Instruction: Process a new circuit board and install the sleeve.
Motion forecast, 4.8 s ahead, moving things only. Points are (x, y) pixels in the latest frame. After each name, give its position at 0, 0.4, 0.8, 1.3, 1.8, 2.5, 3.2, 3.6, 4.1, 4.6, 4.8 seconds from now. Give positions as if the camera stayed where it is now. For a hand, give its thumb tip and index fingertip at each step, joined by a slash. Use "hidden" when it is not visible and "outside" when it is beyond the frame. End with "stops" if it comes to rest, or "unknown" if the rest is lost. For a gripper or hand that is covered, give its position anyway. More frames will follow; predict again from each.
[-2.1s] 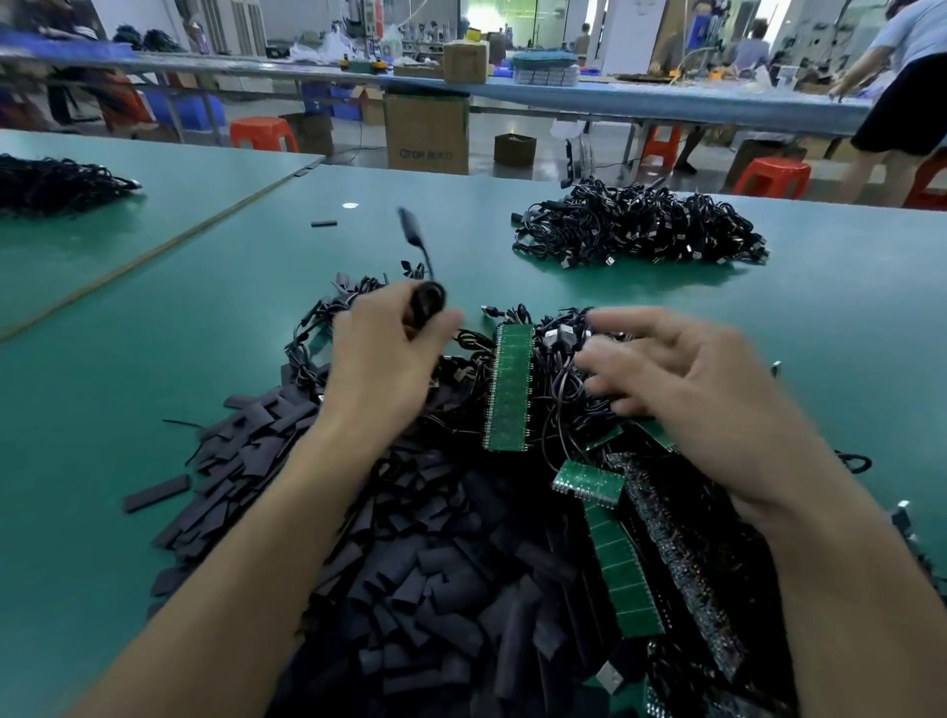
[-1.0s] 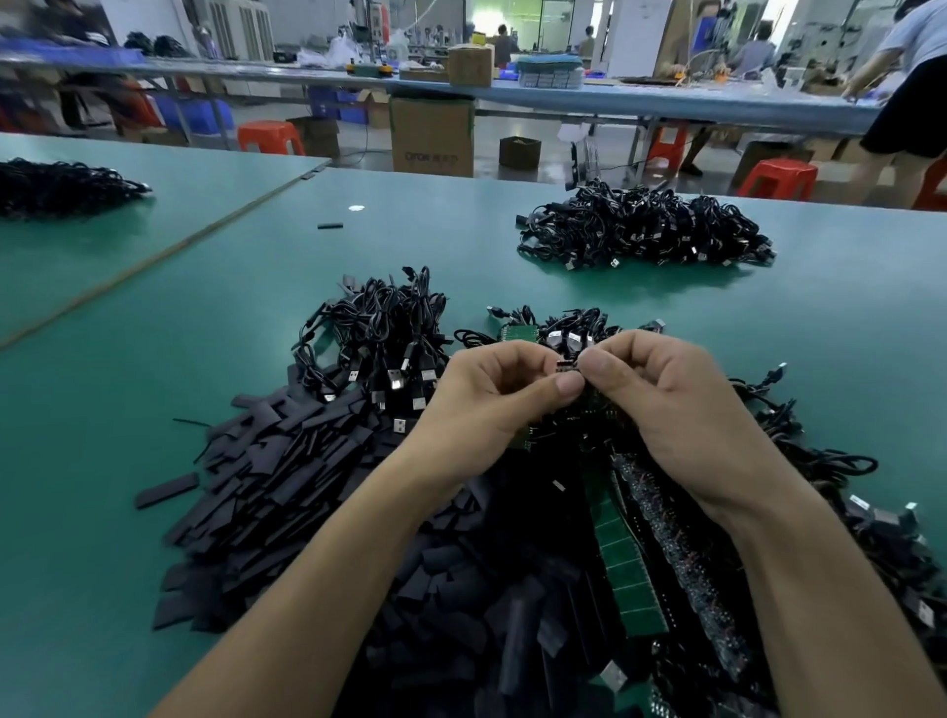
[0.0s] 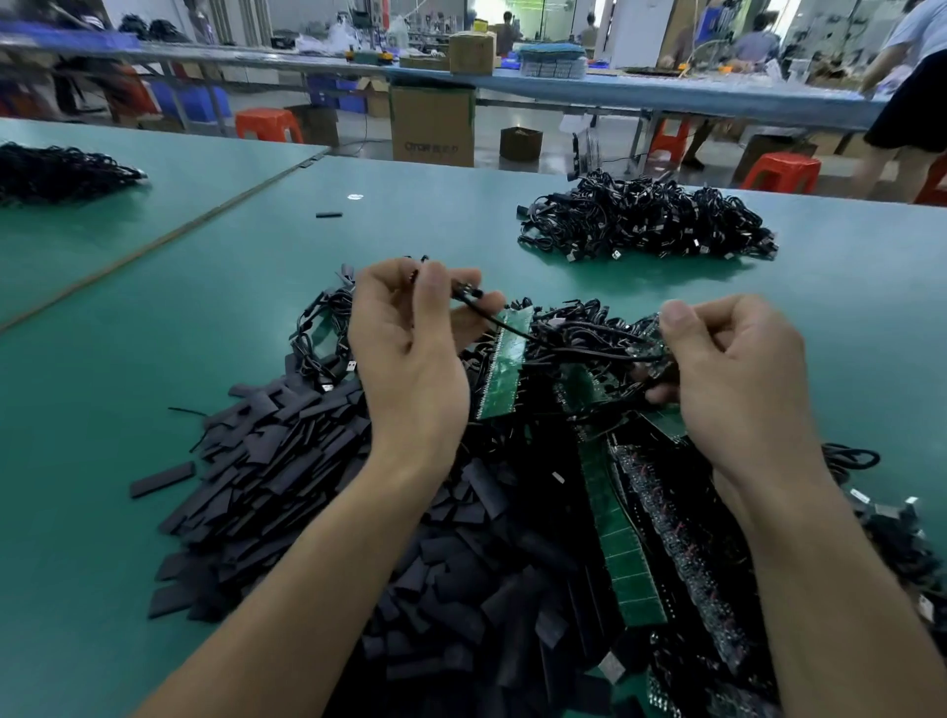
black USB cable with small circuit board: (555, 346) (561, 328) (525, 379) (569, 305) (573, 387) (545, 313) (574, 291) (565, 296) (533, 321) (514, 323) (544, 324)
long green circuit board strip: (505, 364) (505, 364) (505, 364) (505, 364) (503, 399) (504, 391) (529, 371) (513, 362) (496, 372) (474, 386) (474, 386)
small green circuit board panel: (658, 343) (672, 326) (587, 385) (679, 340) (659, 390) (642, 381) (626, 373) (619, 377) (630, 346) (589, 362) (612, 341)
left hand: (430, 266)/(439, 278) (386, 242)/(390, 256) (474, 286)/(471, 301) (382, 261)/(392, 272) (565, 417)/(532, 439) (512, 305)/(488, 358) (449, 248)/(517, 277) (507, 344)/(505, 277) (549, 349)/(508, 347) (525, 372)/(548, 349) (555, 347)/(565, 365)
right hand: (671, 292)/(675, 319) (710, 286)/(704, 307) (558, 357)/(550, 351) (681, 306)/(690, 290) (615, 306)/(595, 349) (562, 313)/(550, 345) (606, 291)/(588, 310) (595, 306)/(587, 342) (639, 261)/(599, 287) (495, 374)/(518, 304) (561, 322)/(552, 297)

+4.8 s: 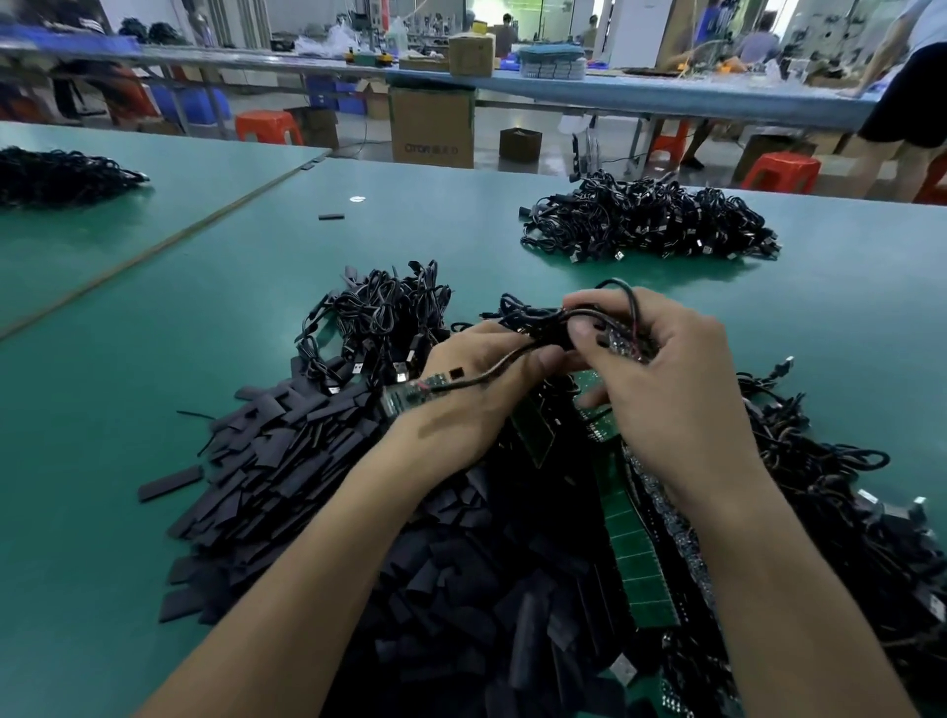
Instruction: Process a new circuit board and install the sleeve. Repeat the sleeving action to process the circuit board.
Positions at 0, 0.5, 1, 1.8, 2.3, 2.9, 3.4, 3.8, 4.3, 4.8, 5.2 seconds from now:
black USB cable with small circuit board: (555, 326) (645, 313) (666, 379) (608, 323) (529, 364) (383, 320) (390, 318) (410, 316) (391, 309) (407, 310) (408, 316)
black USB cable with small circuit board: (521, 314) (536, 310) (441, 337) (442, 341) (526, 506) stops
small green circuit board panel: (624, 343) (594, 346) (448, 397) (473, 463) (494, 519) stops
left hand: (565, 349)/(576, 367) (525, 312)/(503, 357) (464, 313)/(429, 325) (469, 333)/(448, 269) (496, 260)/(525, 326) (309, 212)/(399, 239) (323, 198)/(383, 244) (354, 214)/(396, 278) (322, 209)/(381, 216) (379, 230)/(402, 220) (370, 234)/(386, 221)
right hand: (571, 324)/(562, 299) (702, 295)/(706, 281) (671, 326)/(643, 326) (550, 319)/(581, 323) (492, 396)/(513, 373) (446, 442)/(453, 450) (539, 428)/(521, 431) (436, 468)/(458, 460) (470, 450)/(462, 437) (378, 480)/(348, 461) (394, 435)/(377, 421)

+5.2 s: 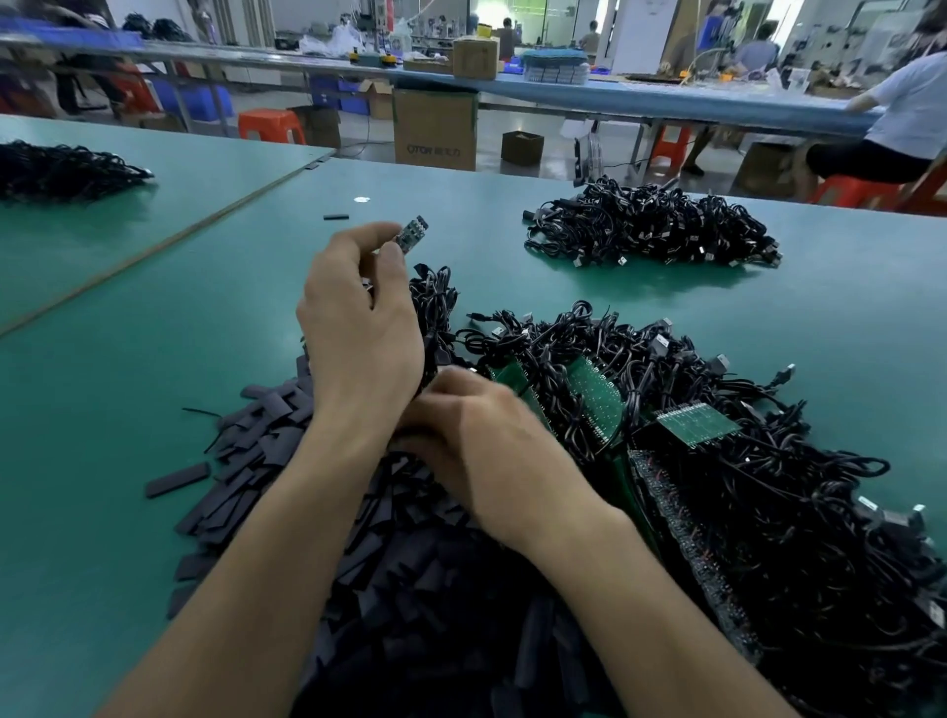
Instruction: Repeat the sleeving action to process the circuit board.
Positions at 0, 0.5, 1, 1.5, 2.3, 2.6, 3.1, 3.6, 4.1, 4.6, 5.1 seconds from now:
black USB cable with small circuit board: (419, 318) (503, 339) (530, 343) (542, 348) (543, 365) (538, 380) (546, 361) (550, 373) (534, 378) (537, 379) (530, 330)
black heat-shrink sleeve: hidden (598, 321) (626, 331) (625, 340) (615, 356) (610, 366) (626, 341) (609, 347) (599, 302) (605, 299) (640, 276)
left hand: (383, 237)/(399, 224) (502, 309)/(519, 313) (525, 319)/(547, 318) (537, 324)/(558, 323) (541, 344)/(563, 347) (559, 361)/(539, 351) (557, 335)/(548, 354) (553, 348)/(554, 367) (555, 336)/(566, 350) (562, 331)/(579, 344) (544, 355)/(538, 352)
right hand: (403, 436)/(386, 422) (609, 313)/(625, 308) (582, 334)/(603, 292) (586, 343)/(597, 314) (585, 369)/(585, 324) (573, 374)/(565, 337) (587, 341)/(594, 314) (572, 350)/(579, 318) (619, 292)/(637, 242) (612, 293)/(634, 243) (669, 291)/(708, 250)

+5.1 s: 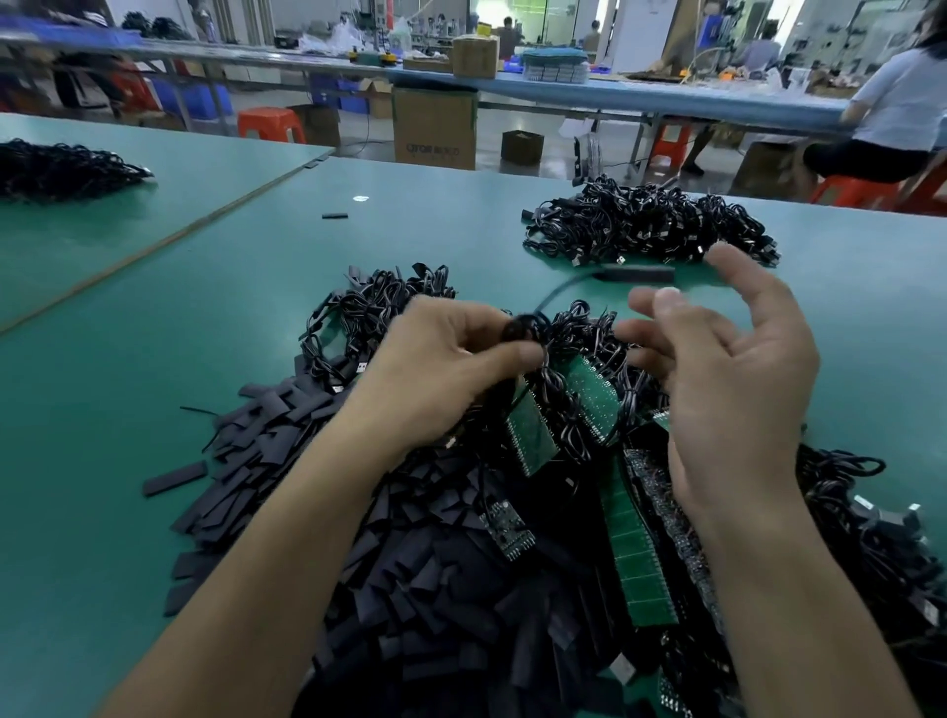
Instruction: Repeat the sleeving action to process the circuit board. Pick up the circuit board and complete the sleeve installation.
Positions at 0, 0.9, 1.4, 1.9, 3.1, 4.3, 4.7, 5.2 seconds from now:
black USB cable with small circuit board: (533, 515) (513, 395) (560, 334) (565, 347) (514, 330) (415, 279) (408, 270) (479, 298)
black USB cable with small circuit board: hidden (519, 413) (580, 323) (586, 328) (668, 342) hidden hidden (599, 551)
small green circuit board panel: (509, 530) (512, 397) (562, 307) (572, 305) hidden hidden hidden hidden
left hand: (541, 353)/(535, 350) (480, 288)/(477, 294) (556, 321)/(540, 331) (583, 314)/(566, 296) (465, 218)/(478, 260) (428, 221)/(445, 194) (409, 226)/(422, 187) (515, 269)/(510, 255)
right hand: (665, 290)/(704, 249) (495, 410)/(470, 314) (577, 318)/(594, 267) (573, 314)/(577, 314) (705, 293)/(694, 301) (493, 464)/(459, 426) (458, 476)/(419, 444) (578, 321)/(548, 301)

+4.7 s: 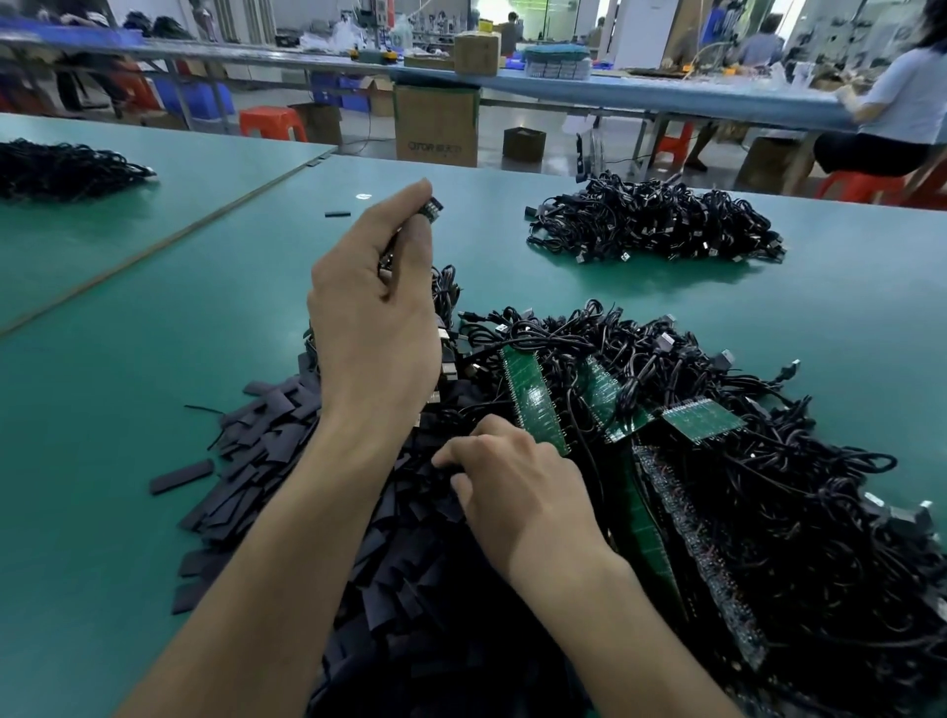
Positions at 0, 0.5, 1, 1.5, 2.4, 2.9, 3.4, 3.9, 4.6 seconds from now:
black USB cable with small circuit board: (414, 266) (487, 294) (532, 304) (537, 315) (546, 322) (544, 324) (548, 331) (554, 346) (552, 345)
black heat-shrink sleeve: hidden (565, 331) (636, 293) (663, 301) (658, 306) (657, 305) (650, 324) (632, 344) (623, 336)
left hand: (415, 222)/(428, 182) (521, 265)/(517, 251) (561, 303)/(566, 277) (571, 315)/(574, 287) (582, 317)/(580, 306) (585, 322)/(584, 309) (578, 334)/(591, 319) (588, 356)/(588, 338) (584, 344)/(566, 342)
right hand: (463, 475)/(424, 442) (585, 318)/(555, 298) (637, 298)/(632, 267) (632, 303)/(655, 256) (631, 312)/(646, 266) (630, 305)/(649, 266) (628, 338)/(633, 288) (610, 351)/(609, 315) (615, 337)/(607, 312)

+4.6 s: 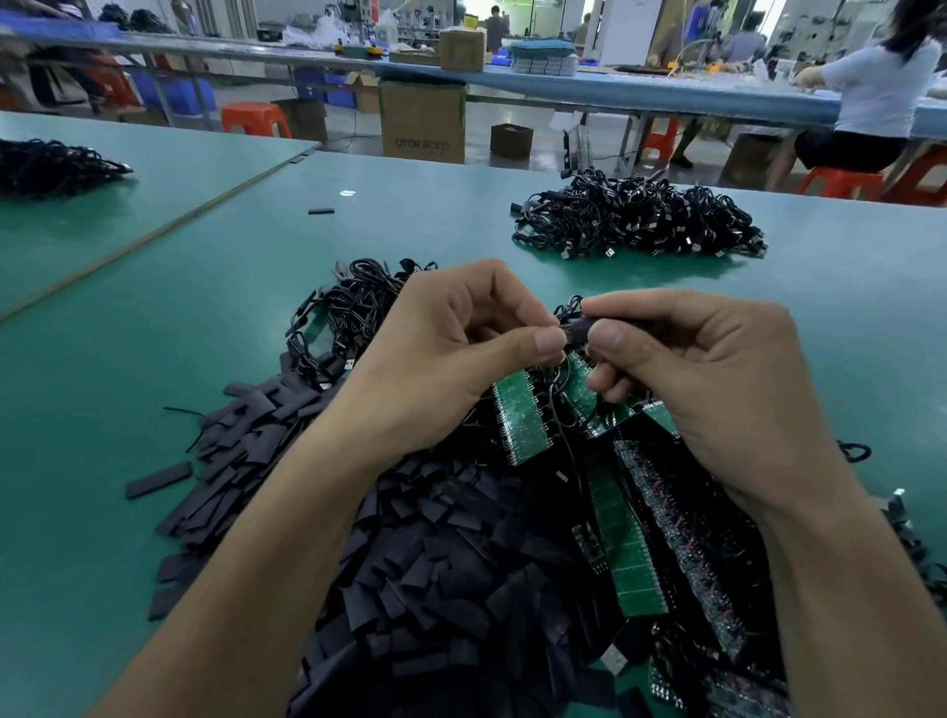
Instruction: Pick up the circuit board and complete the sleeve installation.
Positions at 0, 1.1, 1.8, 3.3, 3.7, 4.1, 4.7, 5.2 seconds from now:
black USB cable with small circuit board: (530, 340) (533, 336) (535, 345) (528, 394) (548, 343) (378, 240) hidden hidden
black heat-shrink sleeve: (599, 330) (606, 314) (616, 323) (595, 294) (656, 272) (352, 182) hidden hidden
long green circuit board strip: (521, 412) (521, 412) (521, 412) (521, 412) (521, 412) (521, 412) (534, 375) (500, 370)
left hand: (561, 339)/(544, 337) (543, 311)/(546, 331) (550, 322)/(554, 347) (562, 333)/(574, 347) (547, 367)/(544, 369) (392, 240)/(375, 233) (526, 350)/(543, 311) (517, 387)/(532, 316)
right hand: (592, 331)/(584, 306) (593, 310)/(596, 293) (577, 319)/(588, 299) (604, 273)/(625, 240) (678, 261)/(699, 248) (535, 390)/(547, 372) (603, 315)/(596, 298) (611, 307)/(593, 297)

